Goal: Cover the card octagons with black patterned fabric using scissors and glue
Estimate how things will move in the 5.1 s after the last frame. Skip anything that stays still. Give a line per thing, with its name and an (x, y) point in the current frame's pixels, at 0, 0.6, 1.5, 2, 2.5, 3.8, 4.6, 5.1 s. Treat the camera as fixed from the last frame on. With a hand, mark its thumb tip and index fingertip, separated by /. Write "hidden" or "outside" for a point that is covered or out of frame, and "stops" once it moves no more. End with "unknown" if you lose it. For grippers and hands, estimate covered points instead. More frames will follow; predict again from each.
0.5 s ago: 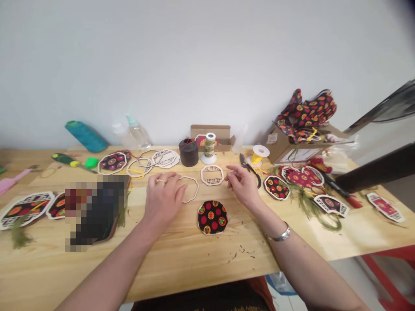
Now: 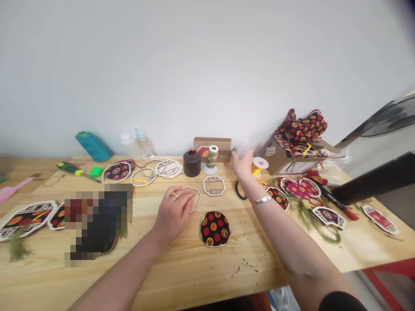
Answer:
translucent white glue bottle: (243, 152) (242, 152) (240, 221) (229, 205) hidden (221, 207) (225, 206) (230, 203)
left hand: (191, 198)/(196, 195) (192, 199)/(198, 198) (200, 206)/(206, 197) (198, 205)/(206, 198) (206, 218)/(213, 194) (200, 217)/(206, 191) stops
right hand: (233, 152)/(251, 146) (236, 147)/(240, 144) (252, 225)/(238, 214) (234, 227)/(236, 181) unknown

